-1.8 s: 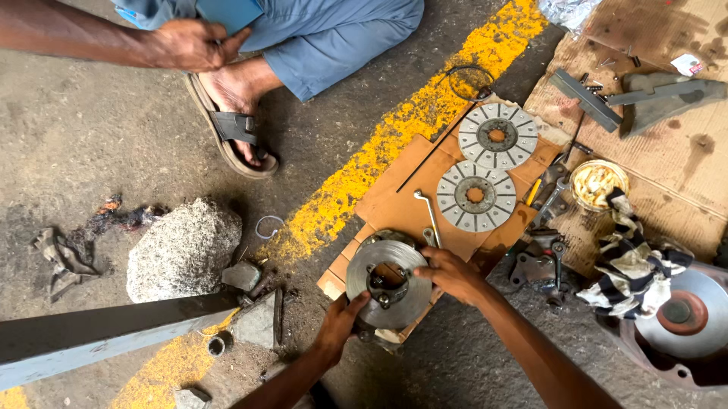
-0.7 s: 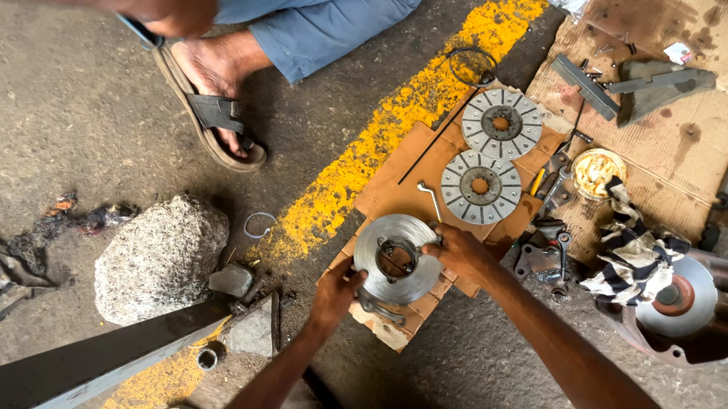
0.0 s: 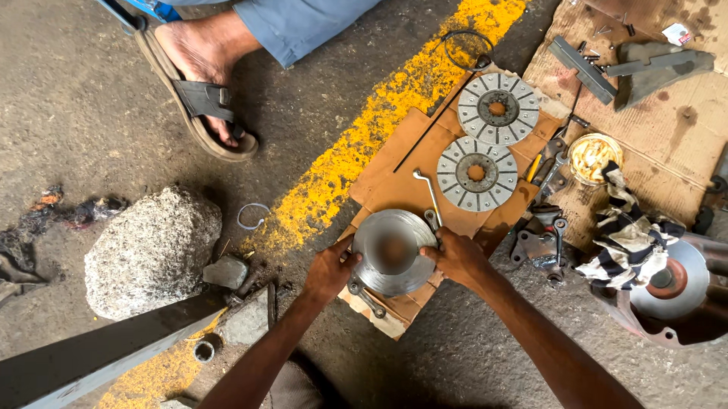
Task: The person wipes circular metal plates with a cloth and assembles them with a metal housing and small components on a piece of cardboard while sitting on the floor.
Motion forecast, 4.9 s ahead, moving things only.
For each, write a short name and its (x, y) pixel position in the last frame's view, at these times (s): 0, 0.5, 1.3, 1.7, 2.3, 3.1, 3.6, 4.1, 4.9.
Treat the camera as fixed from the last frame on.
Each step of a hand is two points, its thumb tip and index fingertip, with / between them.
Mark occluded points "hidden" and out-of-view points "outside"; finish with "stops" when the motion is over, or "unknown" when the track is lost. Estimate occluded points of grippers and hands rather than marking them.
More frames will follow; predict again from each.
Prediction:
left hand: (358, 256)/(353, 235) (361, 254)/(355, 234) (372, 279)/(360, 260) (377, 297)/(367, 280) (379, 297)/(366, 280) (368, 289)/(363, 270) (378, 289)/(383, 290) (362, 251)/(357, 261) (371, 233)/(361, 231)
right hand: (421, 251)/(437, 240) (430, 243)/(433, 237) (426, 217)/(422, 210) (414, 221)/(409, 212) (408, 227)/(408, 210) (413, 230)/(418, 215) (385, 230)/(387, 218) (422, 240)/(432, 229) (428, 237)/(441, 232)

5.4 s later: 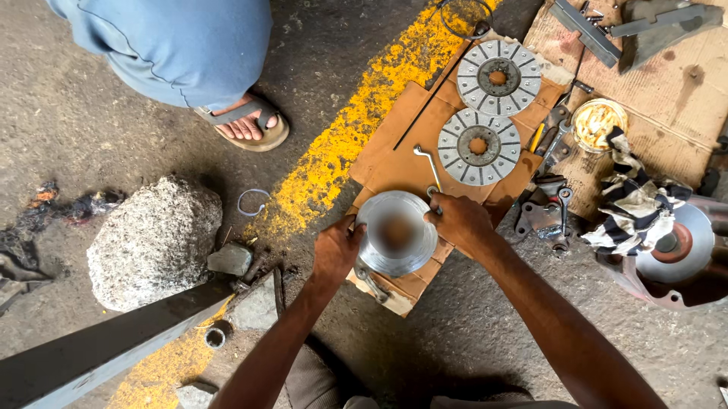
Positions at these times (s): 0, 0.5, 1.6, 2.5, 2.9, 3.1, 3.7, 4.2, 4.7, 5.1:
shiny steel ring plate with link arm: (396, 233) (394, 233) (390, 233) (400, 233) (403, 230) (405, 229) (413, 234) (400, 243) (398, 226) (405, 219)
left hand: (366, 225)/(358, 227) (375, 268)/(354, 259) (374, 284)/(353, 278) (386, 281)/(399, 251) (388, 277)/(394, 243) (391, 279)/(394, 243) (413, 278)/(403, 249) (384, 260)/(386, 242) (384, 233)/(390, 217) (401, 230)/(401, 215)
right hand: (426, 218)/(435, 214) (452, 237)/(452, 218) (459, 237)/(463, 229) (424, 254)/(441, 242) (425, 252)/(442, 234) (431, 253)/(442, 236) (465, 239)/(456, 236) (411, 245)/(403, 242) (402, 280)/(399, 261) (414, 261)/(407, 251)

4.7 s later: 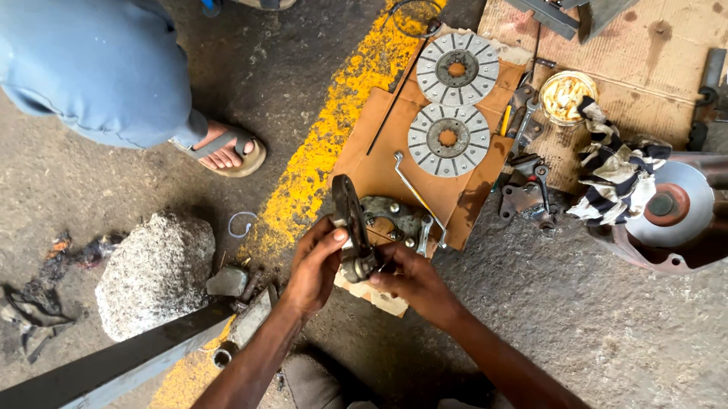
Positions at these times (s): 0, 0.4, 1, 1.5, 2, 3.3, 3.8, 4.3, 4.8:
shiny steel ring plate with link arm: (351, 225) (355, 217) (322, 215) (280, 233) (230, 246) (386, 111) (394, 118) stops
black and white striped cloth: (617, 173) (617, 173) (617, 173) (617, 173) (617, 173) (617, 173) (617, 173) (617, 173) (650, 185)
small steel ball: hidden hidden hidden hidden hidden (468, 221) (500, 188) (492, 201) (483, 226)
left hand: (341, 234)/(353, 219) (355, 229)/(361, 215) (316, 223)/(331, 208) (270, 244)/(289, 219) (228, 261)/(250, 239) (399, 160)/(390, 118) (472, 189)/(480, 162) (496, 214)/(493, 196) (489, 232)/(484, 231)
right hand: (375, 279)/(373, 261) (384, 259)/(379, 250) (391, 244)/(388, 234) (349, 259)/(340, 241) (280, 297)/(271, 284) (472, 221)/(465, 226) (517, 194)/(495, 189) (517, 202)/(503, 207) (700, 194)/(709, 189)

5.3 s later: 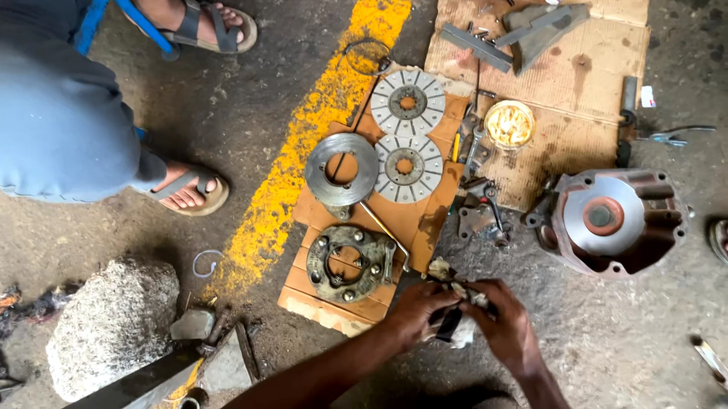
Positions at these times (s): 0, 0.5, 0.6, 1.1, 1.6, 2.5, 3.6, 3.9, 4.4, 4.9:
black and white striped cloth: (457, 309) (461, 286) (463, 297) (462, 263) (466, 264) (450, 279) (392, 179) (394, 174) stops
small steel ball: hidden hidden hidden hidden (493, 262) hidden (471, 227) (443, 214) (432, 199) (439, 201)
left hand: (459, 293)/(458, 301) (465, 284)/(466, 297) (454, 272)/(459, 290) (463, 268)/(456, 246) (471, 266)/(470, 245) (453, 249)/(448, 267) (435, 206)/(432, 178) (436, 211)/(446, 205) (423, 202)/(433, 190) (428, 205)/(440, 195)
right hand: (466, 307)/(468, 288) (470, 295)/(468, 276) (476, 287)/(470, 278) (490, 270)/(477, 258) (491, 270)/(489, 262) (473, 267)/(454, 267) (460, 234)/(478, 190) (441, 220)/(447, 173) (533, 126)/(530, 102) (540, 127)/(524, 123)

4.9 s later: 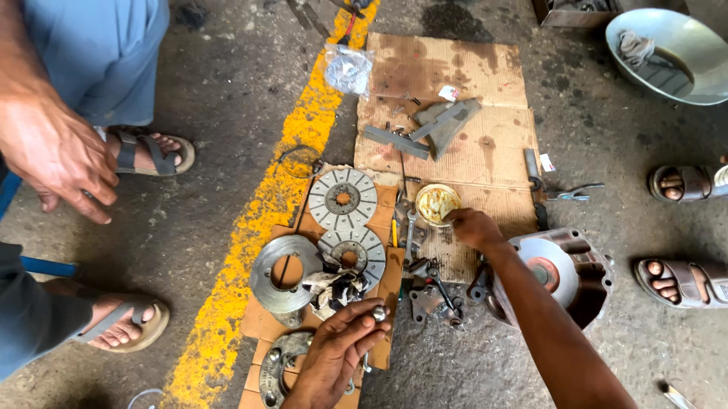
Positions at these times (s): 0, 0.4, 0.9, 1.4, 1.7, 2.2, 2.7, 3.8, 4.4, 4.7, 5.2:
small steel ball: (379, 312) (379, 319) (370, 325) (369, 326) (366, 323) (363, 321) (364, 321) (357, 320) (359, 326) stops
left hand: (368, 319)/(379, 306) (368, 328)/(375, 308) (363, 338)/(366, 315) (364, 341)/(363, 318) (361, 340)/(362, 309) (358, 335)/(361, 308) (359, 332)/(361, 314) (349, 326)/(352, 317) (352, 331)/(353, 322) stops
right hand: (456, 222)/(443, 220) (445, 304)/(427, 287) (417, 336)/(377, 318) (421, 338)/(378, 321) (422, 342)/(379, 321) (415, 337)/(375, 319) (409, 332)/(377, 321) (439, 218)/(423, 208) (433, 228)/(427, 206) (435, 234)/(422, 209) (436, 229)/(434, 220)

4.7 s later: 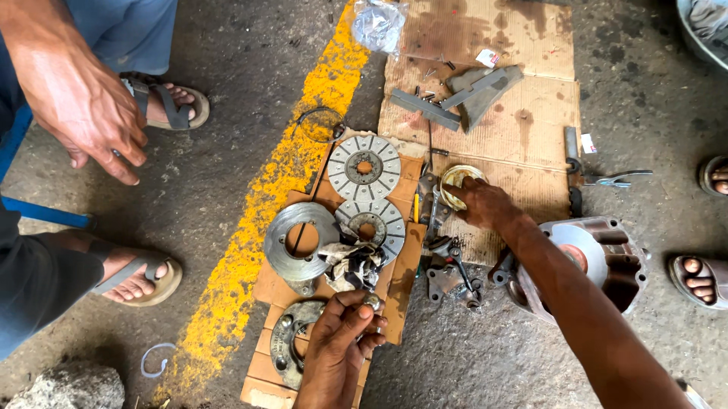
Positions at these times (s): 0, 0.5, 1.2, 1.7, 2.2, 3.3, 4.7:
black and white striped cloth: (353, 265) (353, 265) (353, 265) (353, 265) (353, 265) (353, 265) (332, 284)
small steel ball: (372, 302) (373, 305) (386, 303) (378, 316) (380, 323) (376, 327) hidden
left hand: (365, 308)/(366, 297) (365, 310)/(367, 299) (385, 318)/(385, 293) (372, 332)/(377, 307) (374, 338)/(383, 308) (359, 337)/(374, 316) (270, 371)/(260, 350)
right hand: (456, 213)/(444, 186) (458, 208)/(456, 198) (471, 309)/(450, 282) (434, 346)/(395, 313) (436, 350)/(394, 320) (433, 349)/(392, 340) (346, 297)/(346, 266)

